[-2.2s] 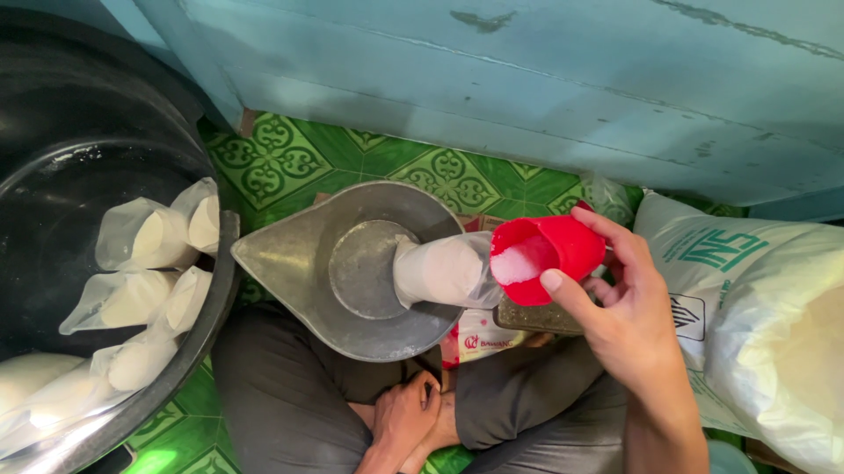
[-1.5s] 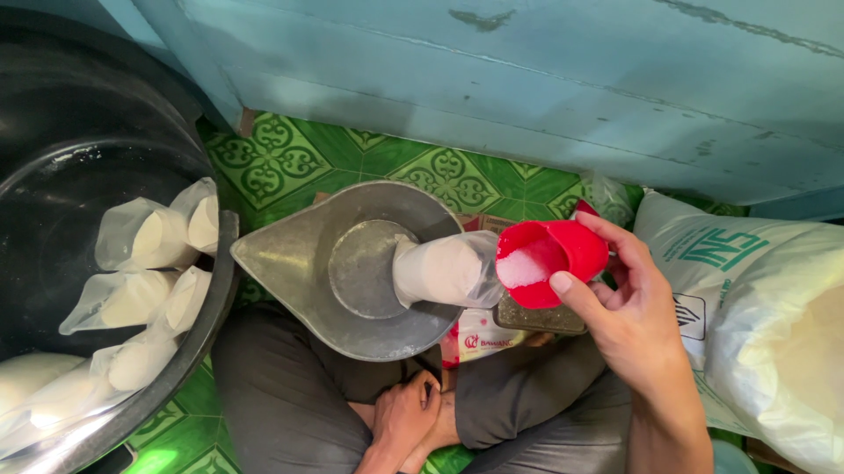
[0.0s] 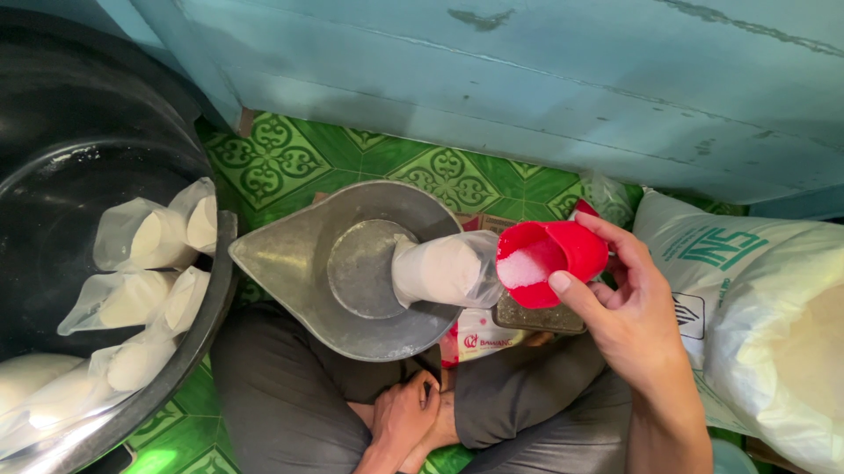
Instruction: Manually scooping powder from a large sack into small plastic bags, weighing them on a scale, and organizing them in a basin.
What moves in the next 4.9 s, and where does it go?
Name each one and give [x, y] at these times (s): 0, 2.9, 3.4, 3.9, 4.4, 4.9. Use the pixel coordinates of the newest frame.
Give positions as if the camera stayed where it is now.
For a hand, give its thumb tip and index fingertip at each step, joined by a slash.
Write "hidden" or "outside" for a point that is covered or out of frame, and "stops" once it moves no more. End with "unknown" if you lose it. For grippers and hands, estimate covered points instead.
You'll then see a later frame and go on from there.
red plastic scoop: [550, 261] [834, 327] [829, 365] stops
small clear bag of powder: [444, 271] [444, 271] [444, 271] [444, 271] [444, 271] [470, 298]
right hand: [561, 283]/[582, 220] [803, 356]/outside outside [732, 337]/[732, 349] [549, 291]/[551, 263] [520, 272]/[520, 264]

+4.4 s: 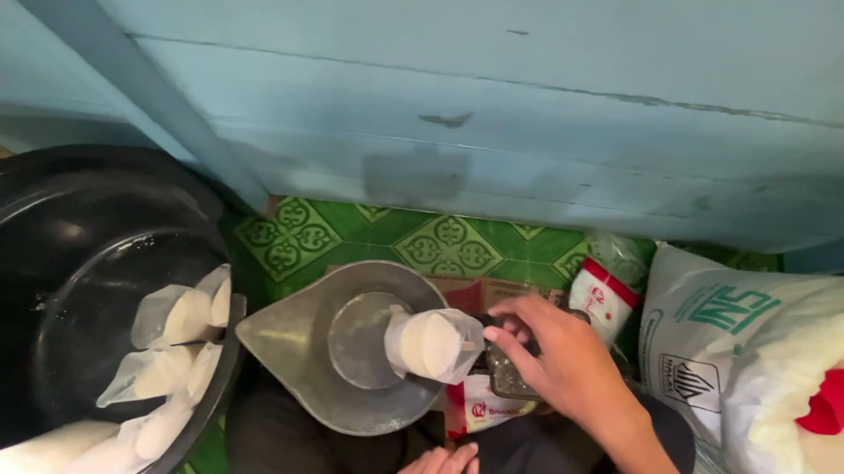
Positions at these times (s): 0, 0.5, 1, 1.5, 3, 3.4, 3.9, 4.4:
small clear bag of powder: [430, 344] [436, 346] [433, 351] [430, 382] outside outside outside outside
left hand: [471, 452]/[470, 442] [465, 387]/[459, 369] [455, 398]/[448, 397] [401, 424]/[402, 426] outside outside outside/[506, 434] outside
right hand: [493, 339]/[497, 314] [471, 323]/[475, 315] [478, 323]/[474, 322] [473, 359]/[474, 364] outside outside outside outside/[558, 433]

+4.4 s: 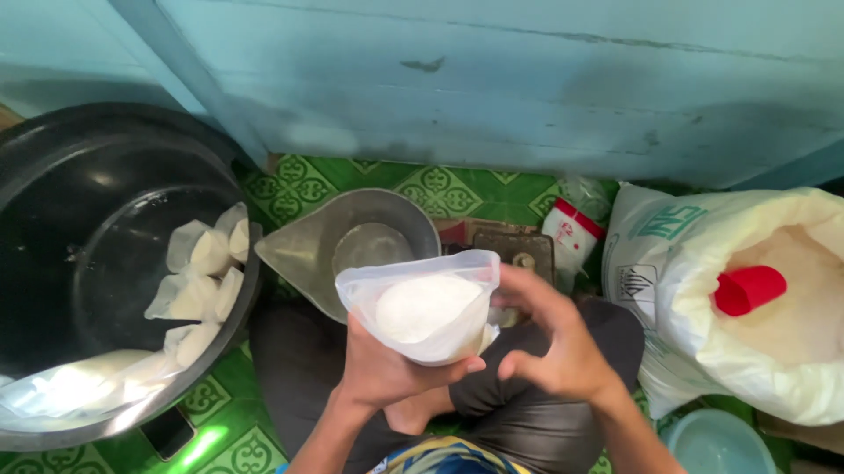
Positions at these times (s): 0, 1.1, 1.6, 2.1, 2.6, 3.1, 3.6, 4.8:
small clear bag of powder: [425, 309] [449, 311] [497, 311] [517, 317] [520, 321] [506, 320] [509, 318] [478, 338]
left hand: [468, 363]/[443, 290] [486, 365]/[458, 306] [499, 370]/[448, 234] [458, 413]/[406, 278] [439, 360]/[435, 335] [447, 369]/[436, 324] [474, 394]/[440, 300] [451, 380]/[431, 314]
right hand: [495, 375]/[493, 272] [475, 368]/[476, 324] [495, 415]/[491, 265] [479, 369]/[484, 293] [471, 361]/[472, 288] [470, 360]/[471, 280] [461, 379]/[467, 281] [444, 392]/[447, 295]

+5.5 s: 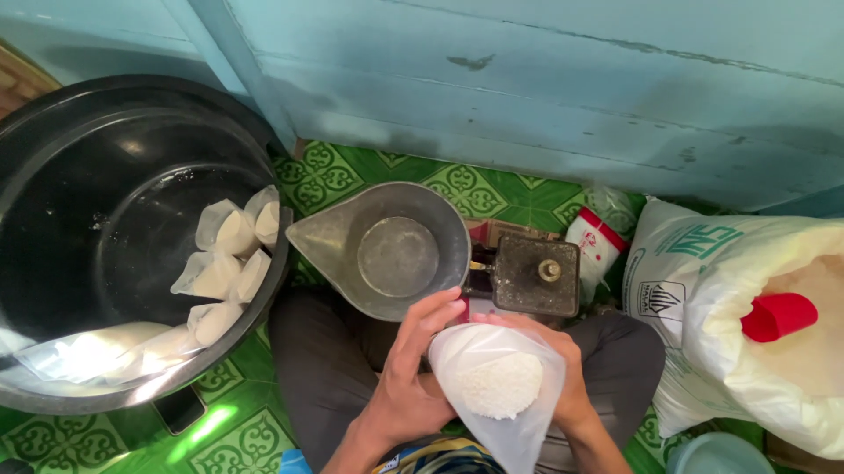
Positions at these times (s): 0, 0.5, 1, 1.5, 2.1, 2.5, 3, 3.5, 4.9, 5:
small clear bag of powder: [497, 382] [481, 355] [488, 375] [483, 352] [485, 343] [461, 340] [473, 339] [502, 340] [473, 331] [468, 338]
left hand: [481, 381]/[464, 307] [477, 386]/[457, 322] [507, 396]/[459, 314] [464, 408]/[454, 314] [490, 424]/[459, 302] [502, 390]/[452, 308] [504, 367]/[456, 315] [532, 388]/[477, 306] [490, 375]/[463, 304] [489, 375]/[460, 303]
right hand: [494, 371]/[489, 321] [506, 409]/[492, 299] [503, 348]/[473, 305] [517, 388]/[482, 308] [480, 412]/[475, 316] [469, 415]/[468, 317] [465, 356]/[476, 303] [485, 366]/[486, 320] [507, 347]/[509, 279] [511, 332]/[521, 312]

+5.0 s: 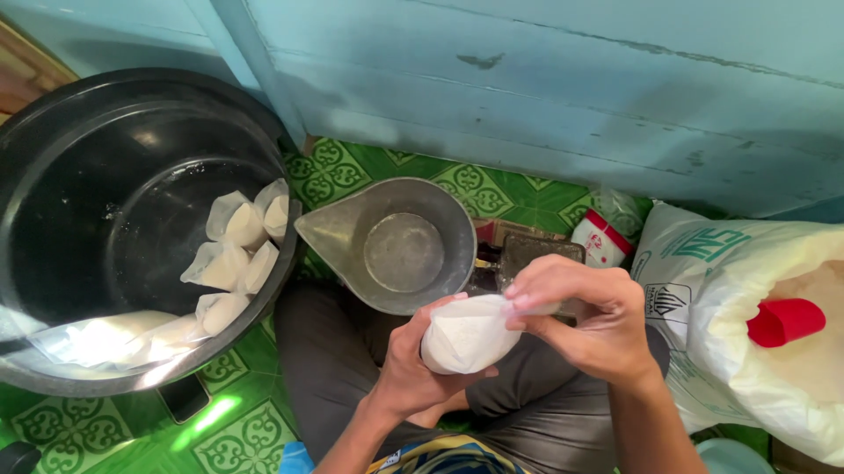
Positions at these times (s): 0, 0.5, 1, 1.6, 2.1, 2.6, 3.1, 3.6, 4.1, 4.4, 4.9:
small clear bag of powder: [470, 333] [469, 319] [483, 309] [494, 304] [409, 282] [254, 334] outside [44, 334] [139, 325] [145, 325] [152, 325]
left hand: [490, 371]/[462, 299] [485, 401]/[446, 269] [472, 327]/[468, 320] [478, 308]/[481, 299] [380, 311]/[371, 287] [278, 398]/[256, 416] [283, 419]/[259, 444] [288, 413]/[267, 437] stops
right hand: [511, 328]/[522, 307] [514, 325]/[522, 307] [527, 299]/[527, 283] [487, 354]/[502, 254] [454, 279]/[435, 268] [316, 300]/[282, 307] [27, 320]/outside [78, 327]/[54, 327] [166, 317]/[159, 316] [170, 332]/[155, 311] [173, 324]/[172, 324]

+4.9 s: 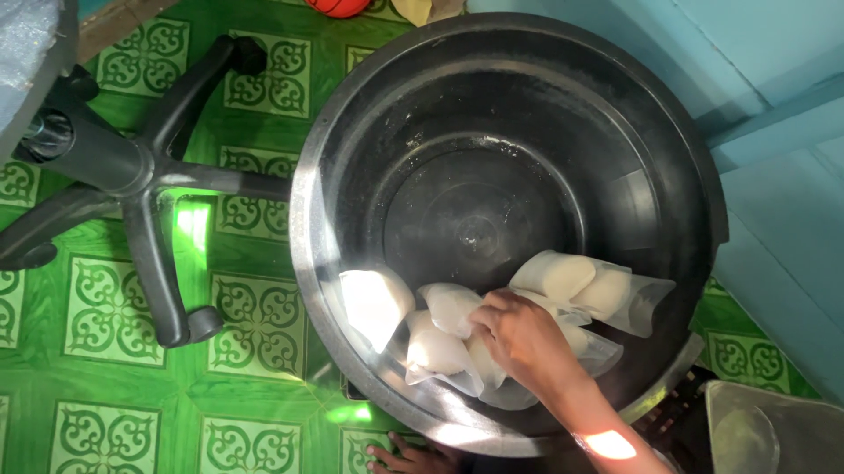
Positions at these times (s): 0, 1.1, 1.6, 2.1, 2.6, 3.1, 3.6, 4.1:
right hand: [477, 328]/[476, 326] [464, 336]/[465, 322] [478, 338]/[475, 322] [499, 315]/[497, 313] [457, 354]/[455, 313] [452, 360]/[458, 327] [456, 356]/[469, 304] [455, 357]/[462, 298]

